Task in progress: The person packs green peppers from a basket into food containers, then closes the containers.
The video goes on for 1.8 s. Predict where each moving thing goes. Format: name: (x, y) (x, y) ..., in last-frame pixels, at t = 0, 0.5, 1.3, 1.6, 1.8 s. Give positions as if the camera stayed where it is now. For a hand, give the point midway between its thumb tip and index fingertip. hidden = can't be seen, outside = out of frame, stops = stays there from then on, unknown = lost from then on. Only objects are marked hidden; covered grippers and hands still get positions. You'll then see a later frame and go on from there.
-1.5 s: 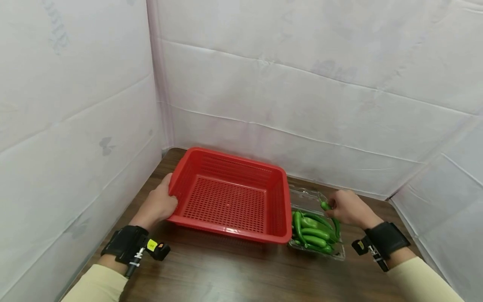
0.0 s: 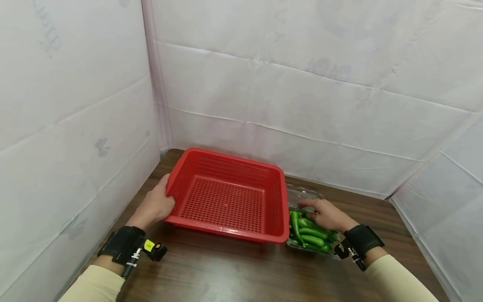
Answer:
green pepper: (309, 216) (309, 217) (317, 218) (318, 219) (321, 221)
left hand: (166, 188) (166, 187) (164, 185) (163, 185) (162, 177)
right hand: (298, 209) (296, 212) (315, 218) (318, 216) (327, 207)

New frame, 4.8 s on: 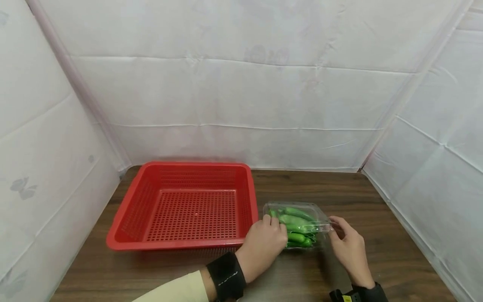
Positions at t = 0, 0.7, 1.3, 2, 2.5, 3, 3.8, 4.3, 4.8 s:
left hand: (270, 233) (269, 248) (265, 249) (270, 244) (275, 248) (272, 243) (272, 246) (269, 241) (267, 238)
right hand: (324, 224) (322, 224) (322, 232) (325, 232) (326, 234) (323, 236) stops

